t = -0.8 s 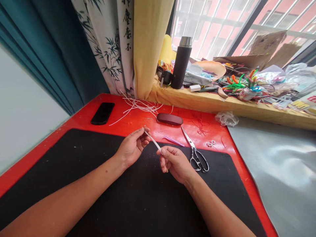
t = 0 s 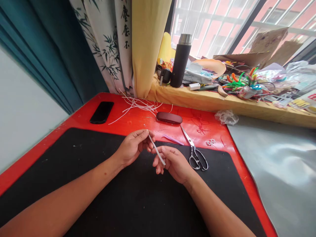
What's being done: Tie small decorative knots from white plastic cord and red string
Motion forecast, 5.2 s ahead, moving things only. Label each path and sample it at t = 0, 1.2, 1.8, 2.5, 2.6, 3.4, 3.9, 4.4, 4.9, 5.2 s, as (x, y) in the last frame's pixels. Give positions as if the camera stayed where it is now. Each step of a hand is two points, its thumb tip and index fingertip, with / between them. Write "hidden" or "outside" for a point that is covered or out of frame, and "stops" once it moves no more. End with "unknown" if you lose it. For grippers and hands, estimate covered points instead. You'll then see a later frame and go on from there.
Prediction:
left hand: (151, 132)/(153, 136) (130, 112)/(125, 104) (112, 114)/(101, 109) (113, 108)/(100, 105) (112, 108)/(100, 104) (96, 108)/(96, 106) (156, 130)/(156, 135) (159, 142)/(160, 143) (159, 140)/(154, 146) (160, 144)/(158, 145)
right hand: (162, 148)/(152, 153) (160, 150)/(158, 156) (160, 150)/(158, 156) (159, 151)/(157, 157) (159, 150)/(157, 157) (158, 150)/(157, 157) (161, 148)/(159, 154) (159, 150)/(158, 157) (156, 150)/(151, 157) (156, 151)/(151, 158)

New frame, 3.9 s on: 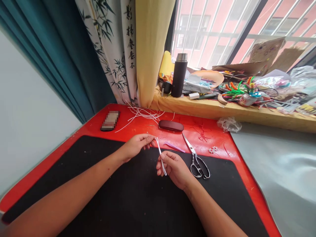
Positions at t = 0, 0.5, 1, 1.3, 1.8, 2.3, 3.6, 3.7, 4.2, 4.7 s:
bunch of short white plastic cords: (161, 157) (159, 157) (157, 152) (157, 153) (157, 152) (156, 152) (157, 154) (158, 154) (158, 155) (156, 152)
left hand: (156, 137)/(157, 142) (159, 148)/(160, 149) (159, 147)/(155, 152) (160, 150)/(158, 151) (158, 149)/(157, 150) (158, 147)/(159, 149) (158, 147)/(162, 148) (156, 146)/(161, 148) (157, 145)/(161, 148) (156, 143)/(156, 147)
right hand: (161, 154)/(159, 160) (159, 156)/(158, 163) (156, 156)/(152, 163) (156, 157)/(152, 164) (158, 154)/(153, 160) (157, 155)/(153, 160) (156, 156)/(151, 162) (156, 156)/(151, 162) (156, 156)/(151, 163) (155, 156)/(150, 160)

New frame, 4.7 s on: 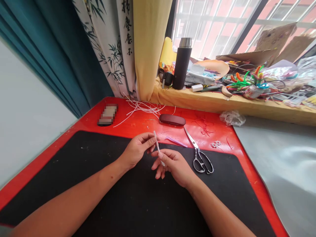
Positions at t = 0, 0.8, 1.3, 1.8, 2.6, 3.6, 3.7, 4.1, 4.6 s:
bunch of short white plastic cords: (158, 148) (158, 148) (157, 146) (156, 144) (155, 142) (154, 136) (153, 135) (154, 136) (154, 137)
right hand: (158, 153)/(152, 156) (156, 153)/(151, 157) (158, 151)/(154, 157) (159, 149)/(153, 155) (160, 149)/(156, 155) (162, 148)/(156, 154) (160, 149)/(155, 154) (160, 151)/(157, 153) (161, 152)/(158, 155)

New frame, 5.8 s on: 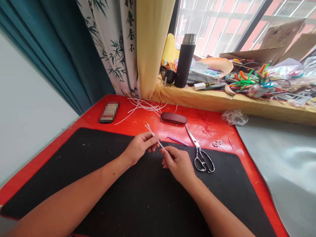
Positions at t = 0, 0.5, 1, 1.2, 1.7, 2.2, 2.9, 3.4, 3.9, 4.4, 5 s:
bunch of short white plastic cords: (156, 138) (155, 139) (156, 138) (156, 138) (159, 142) (162, 164) (165, 165) (167, 164) (166, 163) (167, 157) (165, 155)
left hand: (160, 137)/(160, 142) (153, 131)/(160, 136) (160, 135)/(160, 141) (161, 137)/(161, 142) (162, 138)/(163, 147) (169, 156)/(165, 171) (170, 159)/(167, 174) (168, 160)/(172, 168) (170, 159)/(170, 167) (173, 158)/(169, 162) (169, 158)/(165, 164)
right hand: (162, 150)/(160, 157) (161, 151)/(161, 159) (162, 151)/(161, 158) (162, 151)/(161, 158) (166, 144)/(163, 152) (168, 143)/(163, 147) (171, 143)/(166, 146) (174, 141)/(168, 145) (174, 142)/(168, 145) (175, 140)/(168, 143) (170, 141)/(170, 147)

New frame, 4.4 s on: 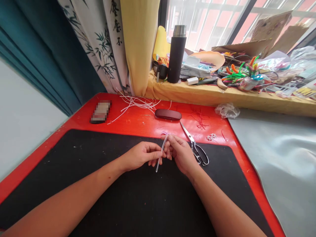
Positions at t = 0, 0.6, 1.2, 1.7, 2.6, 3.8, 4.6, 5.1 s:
bunch of short white plastic cords: (161, 153) (159, 152) (159, 154) (159, 152) (159, 150) (154, 140) (150, 134) (153, 136)
left hand: (167, 154)/(164, 159) (163, 154)/(160, 160) (164, 155)/(160, 160) (162, 153)/(160, 158) (162, 152)/(160, 157) (158, 141)/(157, 144) (153, 134)/(153, 139) (155, 137)/(155, 140)
right hand: (168, 136)/(162, 140) (163, 138)/(164, 143) (164, 137)/(164, 143) (165, 136)/(165, 142) (165, 136)/(166, 143) (164, 137)/(164, 142) (160, 143)/(158, 145) (162, 139)/(159, 144)

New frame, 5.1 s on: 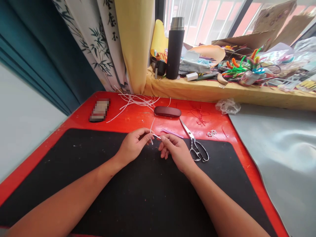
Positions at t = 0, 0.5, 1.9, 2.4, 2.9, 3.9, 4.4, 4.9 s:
bunch of short white plastic cords: (152, 134) (152, 134) (147, 130) (146, 129) (144, 127) (152, 135) stops
left hand: (153, 134)/(154, 137) (153, 134)/(154, 136) (151, 130)/(151, 131) (149, 128)/(150, 130) (147, 126)/(147, 128) (156, 135)/(156, 138) stops
right hand: (161, 136)/(158, 142) (159, 138)/(158, 143) (156, 142)/(156, 146) (156, 142)/(157, 146) (160, 137)/(157, 142) (153, 145)/(153, 148) stops

